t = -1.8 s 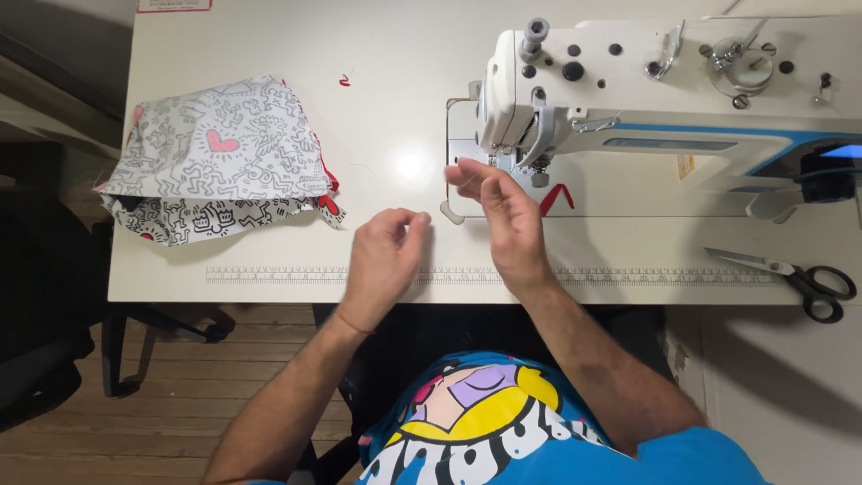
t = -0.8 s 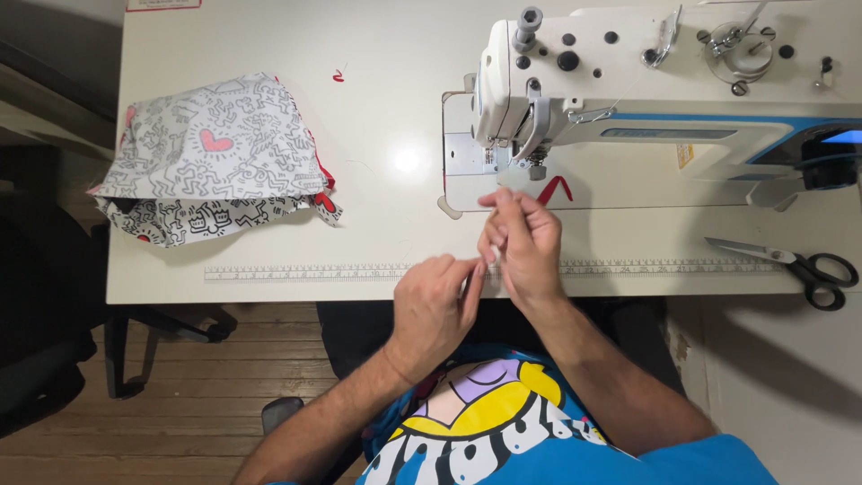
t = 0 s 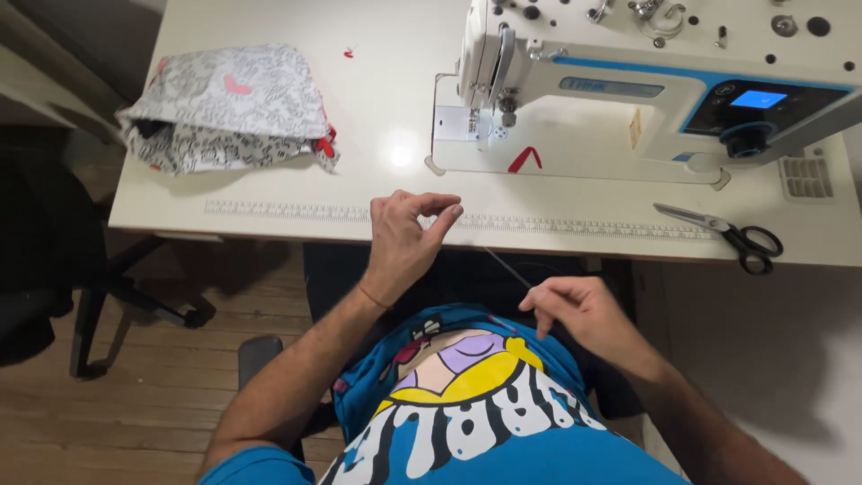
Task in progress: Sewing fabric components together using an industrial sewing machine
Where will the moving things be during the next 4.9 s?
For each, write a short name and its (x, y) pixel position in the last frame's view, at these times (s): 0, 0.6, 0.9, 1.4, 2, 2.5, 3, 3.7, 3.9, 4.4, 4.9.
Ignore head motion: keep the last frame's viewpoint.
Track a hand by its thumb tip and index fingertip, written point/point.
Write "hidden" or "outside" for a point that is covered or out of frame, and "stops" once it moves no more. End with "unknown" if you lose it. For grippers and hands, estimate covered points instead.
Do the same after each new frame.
white sewing thread: (501, 263) (449, 333) (423, 320) (466, 181) (455, 137) (451, 167) (495, 261) (490, 265) (503, 249) (479, 157) (460, 161)
left hand: (461, 209)/(461, 202) (455, 338)/(451, 326) (416, 333)/(421, 325) (448, 266)/(441, 260) (448, 145)/(440, 144) (439, 156)/(435, 157) (471, 321)/(482, 323) (470, 282)/(494, 270) (497, 260)/(516, 241) (469, 164)/(470, 160) (457, 149)/(458, 139)
right hand: (533, 292)/(522, 309) (453, 339)/(433, 326) (428, 296)/(429, 273) (482, 142)/(468, 156) (467, 109)/(456, 123) (471, 156)/(457, 172) (509, 230)/(493, 237) (494, 261)/(483, 273) (500, 251)/(497, 267) (496, 158)/(492, 159) (476, 177)/(461, 188)

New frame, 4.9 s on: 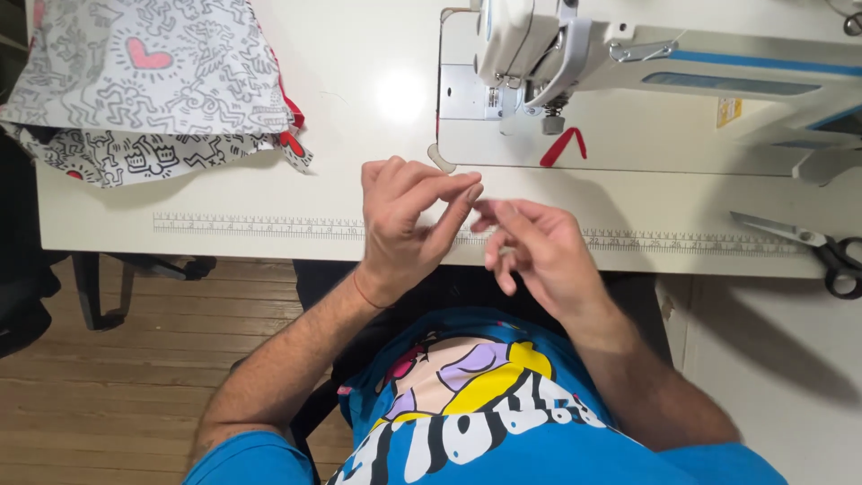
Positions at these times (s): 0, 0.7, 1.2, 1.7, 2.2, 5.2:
black-handled scissors: (818, 242) (818, 242) (818, 242) (808, 238) (806, 234) (730, 177)
white sewing thread: (481, 191) (492, 178) (498, 171) (514, 237) (511, 233) hidden
left hand: (478, 188)/(480, 178) (496, 194)/(492, 169) (479, 166)/(477, 165) (510, 233)/(504, 233) (511, 236)/(503, 230) (420, 89)/(424, 99)
right hand: (501, 206)/(480, 213) (489, 187)/(485, 189) (513, 192)/(514, 173) (843, 249)/(839, 231) (808, 285)/(831, 270) unknown

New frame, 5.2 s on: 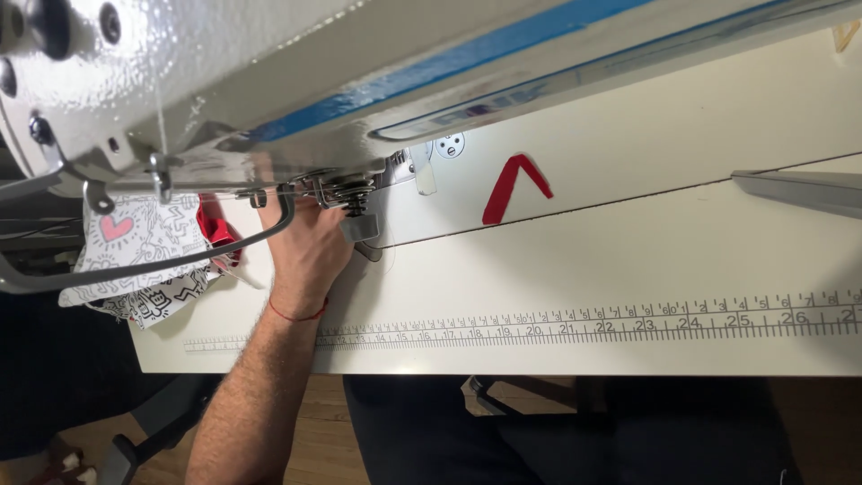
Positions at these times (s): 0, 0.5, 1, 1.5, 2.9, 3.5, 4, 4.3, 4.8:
white sewing thread: hidden hidden hidden (389, 174) (403, 255) (465, 349) (465, 194) hidden hidden
left hand: (330, 184)/(342, 191) (335, 177)/(342, 147) (341, 162)/(331, 203) (379, 174)/(373, 157) (305, 210)/(310, 213) (437, 255)/(431, 201) (412, 240)/(403, 180) (409, 248)/(404, 181) (403, 260)/(397, 191)

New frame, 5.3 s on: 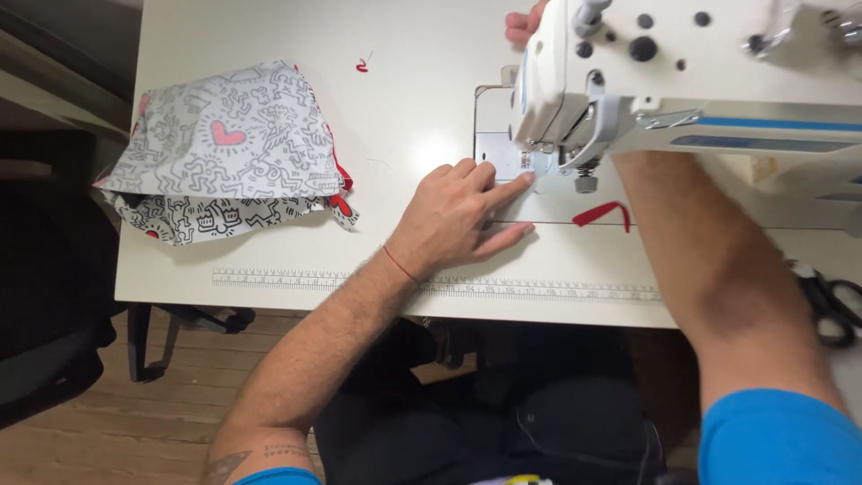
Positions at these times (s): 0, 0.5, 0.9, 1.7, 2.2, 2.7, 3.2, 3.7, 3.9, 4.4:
patterned fabric pouch with hearts: (226, 152) (226, 152) (226, 152) (216, 144) (257, 200) (372, 310) (518, 397) (571, 427) (579, 404) (574, 424)
left hand: (531, 231)/(530, 175) (523, 243)/(523, 203) (520, 248)/(502, 234) (300, 183)/(299, 178) (339, 213)/(339, 201) (395, 251)/(393, 244) (571, 465)/(555, 415) outside/(645, 458) outside/(641, 456) outside/(686, 460)
right hand: (593, 35)/(532, 23) (567, 10)/(546, 18) outside/(549, 4) (613, 248)/(634, 242) (362, 258)/(383, 219) (459, 245)/(471, 240) (643, 358)/(642, 300) (714, 386)/(746, 372) (707, 352)/(723, 316) (699, 356)/(723, 327)

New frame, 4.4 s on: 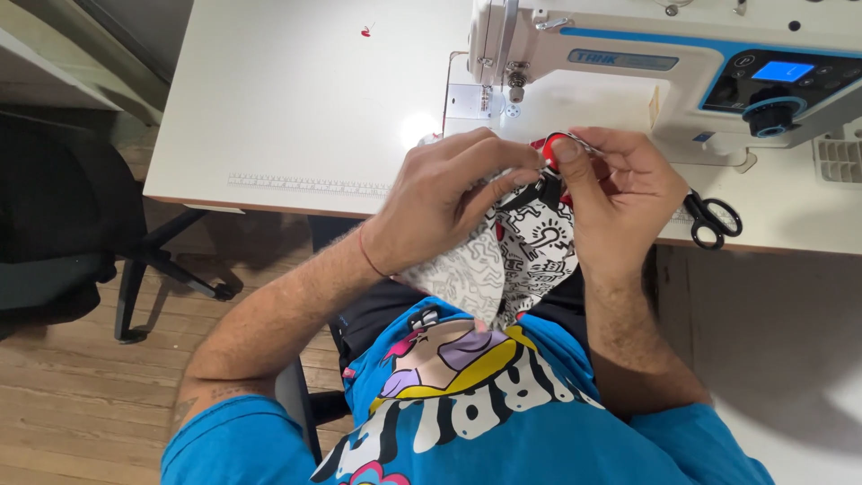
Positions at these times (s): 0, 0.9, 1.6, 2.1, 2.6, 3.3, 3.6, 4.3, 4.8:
patterned fabric pouch with hearts: (498, 249) (501, 234) (463, 170) (460, 183) (481, 238) (478, 252) (478, 253) (476, 255) (444, 231)
left hand: (526, 180)/(533, 165) (533, 161)/(522, 148) (544, 194)/(541, 169) (546, 267)/(541, 234) (508, 216)/(502, 185) (508, 217)/(509, 204) (505, 220)/(501, 203) (511, 225)/(494, 209) (450, 187)/(453, 185)
right hand: (557, 142)/(574, 132) (535, 192)/(544, 167) (552, 181)/(552, 178) (540, 193)/(550, 182) (515, 209)/(523, 193) (524, 217)/(522, 208) (514, 236)/(515, 209) (515, 207)/(514, 206) (477, 185)/(475, 176)

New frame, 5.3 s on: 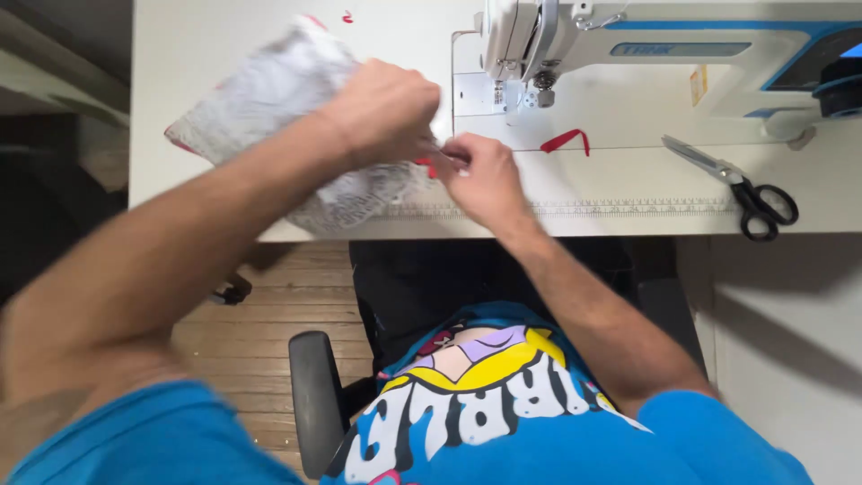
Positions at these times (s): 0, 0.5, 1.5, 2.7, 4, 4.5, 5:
patterned fabric pouch with hearts: (290, 115) (356, 157) (369, 29) (368, 31) (362, 44) (362, 40) (367, 38)
black-handled scissors: (737, 181) (737, 181) (737, 181) (737, 181) (737, 181) (737, 181) (715, 166)
left hand: (428, 142)/(403, 131) (469, 153)/(458, 120) (452, 123)/(473, 97) (443, 133)/(473, 89) (463, 115)/(464, 99) (457, 132)/(477, 105) (462, 135)/(477, 115)
right hand: (428, 157)/(438, 161) (477, 158)/(490, 160) (469, 152)/(481, 110) (469, 153)/(482, 98) (472, 158)/(485, 102) (475, 159)/(482, 106) (700, 161)/(750, 123)

